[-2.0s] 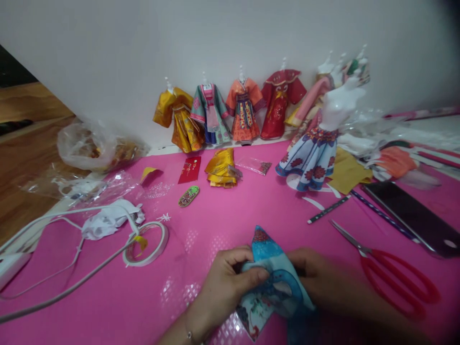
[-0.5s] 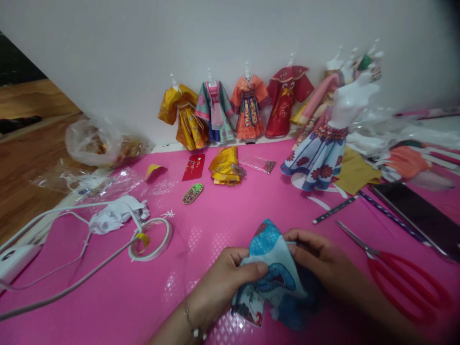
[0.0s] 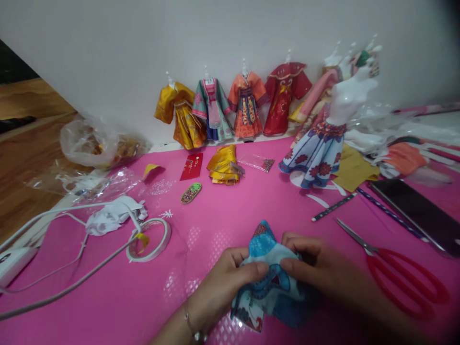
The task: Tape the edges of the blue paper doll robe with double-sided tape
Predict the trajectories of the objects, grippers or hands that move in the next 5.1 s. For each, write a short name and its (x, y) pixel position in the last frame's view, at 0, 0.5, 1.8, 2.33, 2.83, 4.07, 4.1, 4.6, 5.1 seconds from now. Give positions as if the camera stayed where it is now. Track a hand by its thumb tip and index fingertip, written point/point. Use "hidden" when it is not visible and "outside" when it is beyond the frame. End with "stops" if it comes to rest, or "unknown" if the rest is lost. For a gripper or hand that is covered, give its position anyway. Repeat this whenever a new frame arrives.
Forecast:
blue floral doll robe: (273, 276) (271, 275) (277, 278) (288, 276) (297, 268) (294, 259) (294, 259) (296, 258) (302, 280)
left hand: (271, 267)/(278, 272) (276, 273)/(281, 278) (278, 282)/(284, 287) (275, 281)/(286, 289) (273, 277)/(283, 282) (258, 246)/(273, 244) (259, 247)/(273, 244) (250, 238)/(270, 243) (283, 281)/(286, 258)
right hand: (274, 260)/(289, 277) (270, 269)/(284, 285) (281, 265)/(286, 280) (296, 255)/(294, 269) (308, 242)/(296, 248) (306, 224)/(296, 224) (306, 224)/(296, 224) (306, 223)/(292, 220) (312, 276)/(302, 291)

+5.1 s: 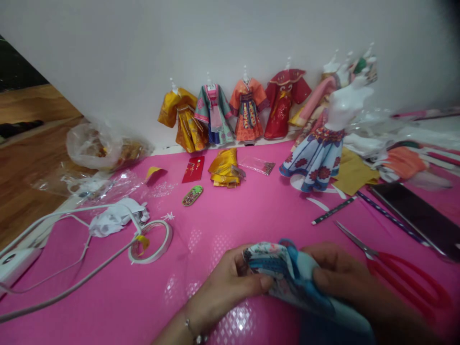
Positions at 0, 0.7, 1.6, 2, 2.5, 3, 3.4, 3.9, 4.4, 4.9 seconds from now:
blue floral doll robe: (302, 283) (292, 290) (284, 283) (279, 280) (280, 277) (280, 275) (284, 273) (287, 273) stops
left hand: (283, 283)/(287, 261) (289, 310)/(303, 306) (285, 292)/(275, 292) (285, 297)/(274, 297) (287, 294)/(282, 287) (278, 287)/(276, 286) (284, 291)/(275, 294) (282, 293)/(272, 296) (277, 287)/(278, 289) (280, 297)/(280, 294)
right hand: (311, 278)/(302, 294) (295, 279)/(289, 302) (289, 285)/(284, 297) (283, 300)/(291, 298) (286, 291)/(289, 292) (295, 295)/(281, 289) (286, 278)/(276, 278) (296, 272)/(275, 271) (294, 279)/(281, 280) (295, 275)/(280, 281)

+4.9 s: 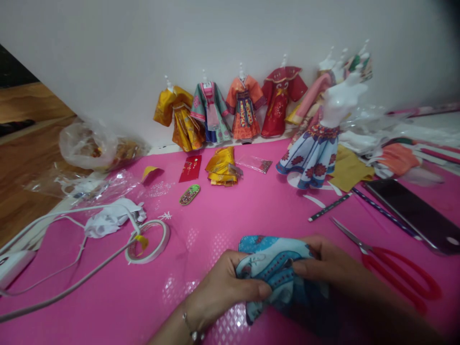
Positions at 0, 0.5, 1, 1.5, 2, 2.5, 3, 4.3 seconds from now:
blue floral doll robe: (283, 273) (288, 272) (291, 271) (291, 270) (291, 269) (291, 279) (265, 264) (289, 283)
left hand: (277, 293)/(277, 290) (282, 304)/(279, 300) (282, 315)/(276, 313) (275, 332)/(278, 326) (273, 335)/(272, 328) (276, 297)/(292, 269) (253, 245)/(255, 247) (242, 235)/(245, 246)
right hand: (291, 271)/(277, 278) (297, 261)/(281, 263) (300, 255)/(285, 256) (302, 246)/(298, 252) (302, 243)/(291, 248) (304, 292)/(288, 293) (276, 246)/(275, 220) (321, 279)/(319, 310)

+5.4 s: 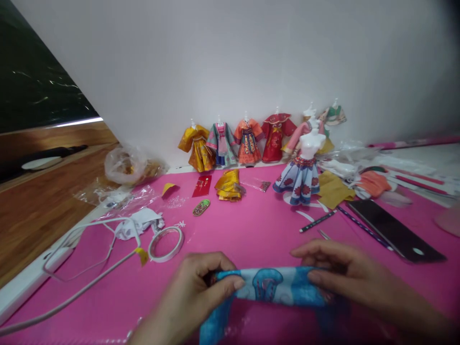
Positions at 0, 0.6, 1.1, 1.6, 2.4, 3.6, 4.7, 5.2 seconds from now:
blue floral doll robe: (270, 287) (265, 286) (265, 283) (264, 280) (265, 282) (261, 274) (258, 255) (256, 264)
left hand: (243, 275)/(235, 288) (227, 257)/(227, 251) (224, 252)/(223, 252) (219, 281)/(221, 281) (213, 254)/(216, 253) (217, 249)/(216, 250) (198, 262)/(211, 259) (255, 300)/(264, 286)
right hand: (301, 272)/(287, 257) (296, 255)/(293, 248) (299, 249)/(299, 257) (305, 315)/(296, 315) (311, 266)/(306, 265) (307, 247)/(299, 241) (327, 260)/(319, 266) (328, 286)/(328, 286)

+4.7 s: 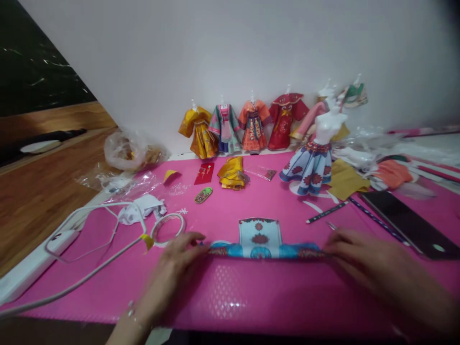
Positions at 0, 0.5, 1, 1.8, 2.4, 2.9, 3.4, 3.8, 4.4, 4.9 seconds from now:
blue floral doll robe: (260, 245) (258, 254) (258, 252) (260, 259) stops
left hand: (198, 250)/(212, 247) (256, 289)/(266, 276) (325, 343)/(309, 280) (294, 313)/(287, 279) (246, 322)/(235, 281) (241, 301)/(230, 265) (235, 291)/(227, 257) (209, 274)/(211, 264) (216, 270)/(219, 271) (236, 237)/(241, 237)
right hand: (335, 254)/(325, 259) (333, 278)/(332, 278) (336, 270)/(336, 284) (334, 292)/(303, 277) (341, 300)/(313, 292) (261, 305)/(249, 281) (247, 313)/(245, 280) (294, 279)/(280, 276) (297, 261)/(292, 261) (274, 226)/(278, 230)

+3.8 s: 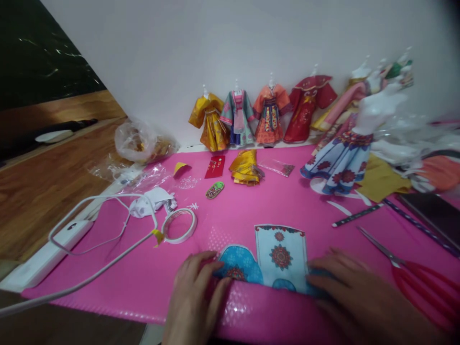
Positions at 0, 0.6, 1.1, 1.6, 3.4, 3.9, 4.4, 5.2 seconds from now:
blue floral doll robe: (281, 264) (281, 262) (280, 261) (280, 261) outside (315, 279) (277, 257) (276, 258)
left hand: (224, 276)/(225, 265) (232, 272)/(234, 273) (252, 237)/(257, 237) (265, 229)/(262, 229) outside (243, 275)/(239, 261) (265, 299)/(274, 270) (243, 280)/(243, 245)
right hand: (323, 291)/(305, 286) (324, 269)/(316, 267) (294, 227)/(299, 232) (302, 233)/(297, 239) unknown

